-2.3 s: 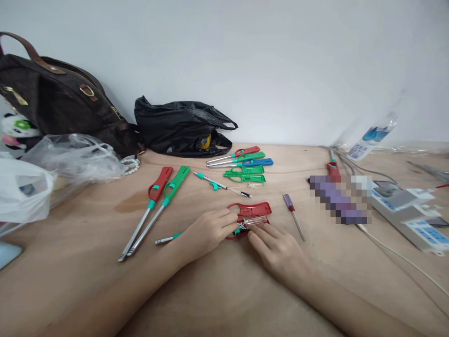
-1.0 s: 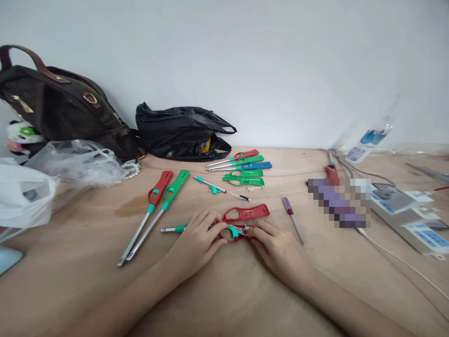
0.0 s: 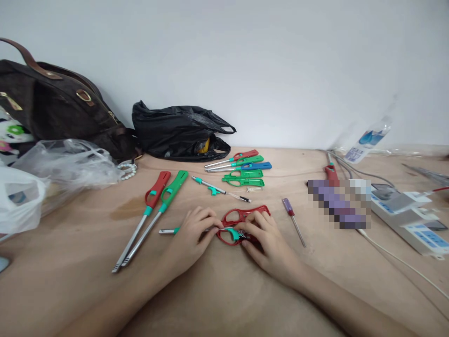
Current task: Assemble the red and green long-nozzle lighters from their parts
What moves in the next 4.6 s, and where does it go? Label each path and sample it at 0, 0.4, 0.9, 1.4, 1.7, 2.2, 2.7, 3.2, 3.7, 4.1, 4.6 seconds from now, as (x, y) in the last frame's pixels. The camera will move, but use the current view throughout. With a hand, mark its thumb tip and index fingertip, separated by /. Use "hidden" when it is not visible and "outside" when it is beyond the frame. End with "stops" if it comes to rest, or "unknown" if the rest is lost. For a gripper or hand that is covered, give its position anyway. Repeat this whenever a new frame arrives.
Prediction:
left hand: (217, 227)/(223, 231) (216, 227)/(223, 233) (210, 228)/(226, 232) (210, 229)/(212, 239) stops
right hand: (246, 241)/(234, 232) (244, 237)/(233, 232) (244, 236)/(235, 236) (245, 235)/(235, 235) (264, 204)/(255, 207) (263, 216)/(256, 219) (255, 239)/(257, 240) (257, 239)/(259, 237) (261, 242)/(258, 238) (258, 246)/(258, 243) (269, 227)/(268, 234)

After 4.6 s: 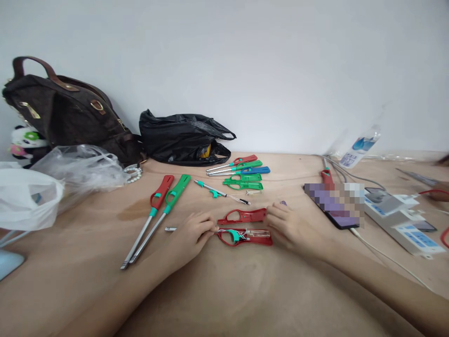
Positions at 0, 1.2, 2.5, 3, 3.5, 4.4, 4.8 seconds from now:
red lighter cover half: (246, 216) (246, 216) (244, 226) (245, 234) (239, 233) stops
right hand: (268, 227)/(267, 234) (260, 215)/(250, 210) (265, 228)/(252, 228) (262, 245)/(249, 240) (247, 244)/(235, 231) stops

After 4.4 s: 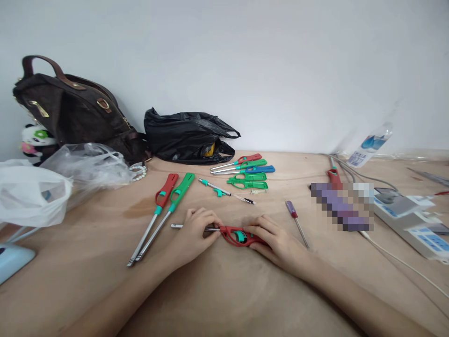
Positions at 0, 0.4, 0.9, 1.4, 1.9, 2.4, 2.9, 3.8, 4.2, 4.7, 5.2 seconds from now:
red long-nozzle lighter body with mechanism: (238, 239) (237, 238) (237, 238) (237, 237) (237, 237) (237, 237) (238, 238) (240, 234) (237, 240) (243, 230) (246, 231)
left hand: (216, 231)/(221, 231) (215, 232)/(221, 231) (215, 233)/(221, 233) (215, 232)/(221, 232) (215, 233)/(221, 231) (215, 236)/(223, 231) (220, 231)/(223, 233) (221, 227)/(229, 228) (223, 229)/(228, 231) (185, 187)/(188, 180) (236, 206)/(238, 212)
right hand: (251, 244)/(240, 232) (249, 243)/(239, 233) (247, 242)/(236, 233) (246, 242)/(235, 231) (247, 239)/(238, 230) (247, 242)/(237, 231) (247, 237)/(240, 228) (253, 239)/(258, 244) (247, 249)/(253, 249) (252, 240)/(253, 240) (257, 242)/(259, 244)

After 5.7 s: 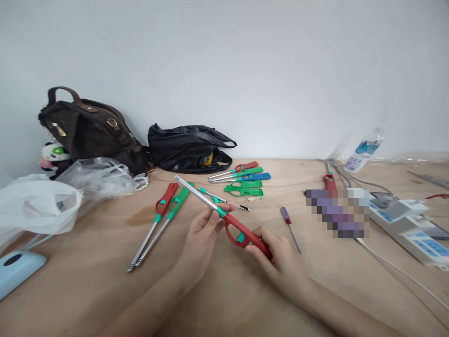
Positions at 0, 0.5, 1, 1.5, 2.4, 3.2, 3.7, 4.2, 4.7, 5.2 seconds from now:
red long-nozzle lighter body with mechanism: (240, 234) (238, 239) (239, 238) (242, 239) (230, 210) (238, 242) (242, 244) stops
red lighter cover half: (248, 236) (246, 241) (247, 243) (250, 249) (242, 218) (245, 241) (247, 243) stops
left hand: (220, 210)/(229, 209) (228, 215)/(225, 226) (224, 200)/(227, 218) (228, 199)/(234, 218) (229, 224)/(222, 230) (244, 248)/(246, 238) stops
right hand: (247, 244)/(249, 248) (244, 248)/(247, 255) (242, 248)/(250, 260) (248, 244)/(247, 258) (253, 229)/(256, 242) (267, 219)/(261, 222) (258, 226)/(257, 233) (252, 235)/(254, 239) (255, 237)/(254, 242) (254, 238)/(254, 244)

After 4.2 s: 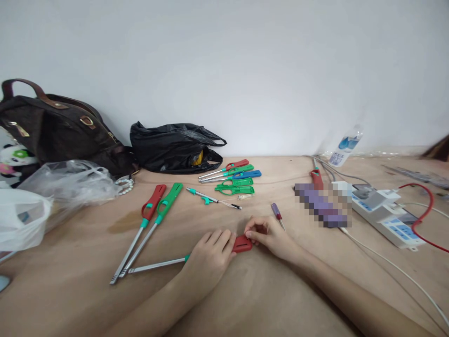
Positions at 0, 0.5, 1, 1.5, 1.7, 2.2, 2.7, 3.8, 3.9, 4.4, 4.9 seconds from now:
purple and red handled screwdriver: (281, 221) (281, 221) (281, 221) (281, 221) (281, 221) (281, 221) (281, 221) (281, 221) (276, 212) (257, 213) (254, 214)
right hand: (244, 234)/(245, 238) (246, 236)/(246, 241) (245, 237)/(246, 243) (244, 238)/(246, 243) (244, 239)/(245, 241) (247, 233)/(246, 237) (250, 238)/(248, 247) (253, 225)/(256, 227) (267, 210)/(271, 208) (270, 200)/(268, 202) (267, 203)/(265, 206)

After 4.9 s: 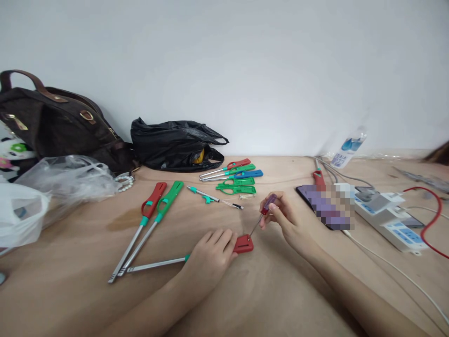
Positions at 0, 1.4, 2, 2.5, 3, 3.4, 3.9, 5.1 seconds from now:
purple and red handled screwdriver: (262, 215) (257, 223) stops
right hand: (271, 203)/(268, 207) (250, 217)/(255, 224) (250, 215)/(260, 218) (250, 218)/(254, 220) (259, 211)/(258, 214) (252, 217)/(257, 217) (258, 214)/(258, 214) (252, 213)/(258, 216)

